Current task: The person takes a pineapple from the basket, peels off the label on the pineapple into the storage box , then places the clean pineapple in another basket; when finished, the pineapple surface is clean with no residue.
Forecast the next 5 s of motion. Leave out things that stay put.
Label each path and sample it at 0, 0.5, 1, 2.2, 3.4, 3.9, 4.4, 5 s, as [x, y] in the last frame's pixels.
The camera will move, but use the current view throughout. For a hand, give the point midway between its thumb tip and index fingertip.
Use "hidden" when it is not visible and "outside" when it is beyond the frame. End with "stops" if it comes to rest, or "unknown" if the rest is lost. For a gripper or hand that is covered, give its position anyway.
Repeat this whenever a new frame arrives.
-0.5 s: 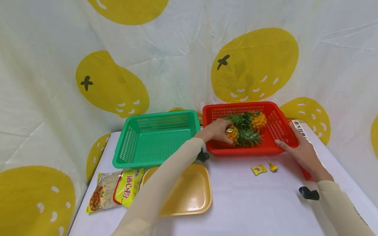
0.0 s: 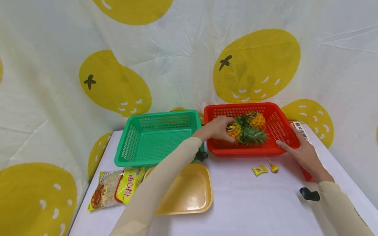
small pineapple: [241, 133] [243, 129] [246, 133] [256, 174] [253, 184] stops
left hand: [241, 132] [242, 128] [245, 132] [254, 172] [250, 181] stops
right hand: [291, 134] [292, 134] [292, 134] [291, 134] [292, 134] [292, 134] [300, 130] [270, 151]

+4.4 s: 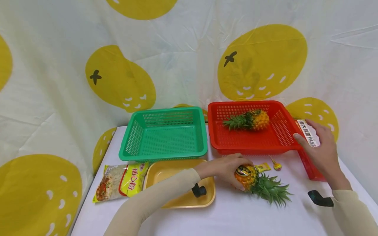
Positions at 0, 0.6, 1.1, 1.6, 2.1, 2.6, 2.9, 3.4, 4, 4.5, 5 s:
left hand: [253, 179] [253, 179] [253, 179] [252, 180] [252, 181] [252, 181] [253, 181] [250, 175] [243, 169] stops
right hand: [305, 129] [274, 149] [260, 165] [258, 173] [258, 179] stops

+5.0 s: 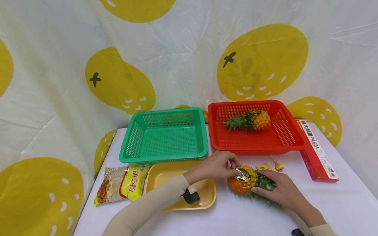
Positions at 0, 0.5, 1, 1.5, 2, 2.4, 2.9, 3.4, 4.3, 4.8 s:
round black and gold label: [242, 175] [242, 175] [241, 174] [238, 172] [224, 170] [214, 175] [207, 176] [201, 182] [200, 183] [199, 184]
left hand: [244, 172] [242, 172] [241, 170] [237, 169] [223, 168] [214, 173] [206, 175] [201, 180] [199, 181] [198, 182]

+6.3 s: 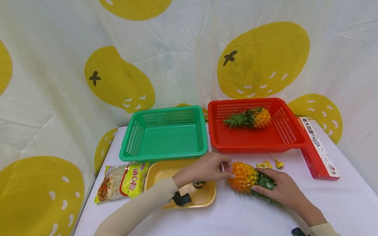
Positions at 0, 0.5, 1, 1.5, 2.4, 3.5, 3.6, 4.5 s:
left hand: [236, 176] [250, 170] [255, 173] [255, 176] [253, 178] [254, 179] [254, 180] [258, 180]
right hand: [259, 179] [259, 179] [260, 179] [259, 179] [266, 171] [298, 133] stops

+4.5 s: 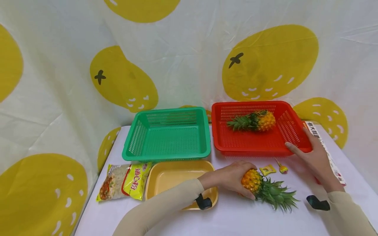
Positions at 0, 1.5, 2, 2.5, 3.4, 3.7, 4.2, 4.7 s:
small pineapple: [260, 186] [221, 146] [194, 134] [184, 128] [175, 125] [176, 126] [173, 128] [173, 128]
left hand: [261, 184] [221, 145] [195, 134] [185, 127] [175, 124] [177, 124] [173, 126] [174, 126]

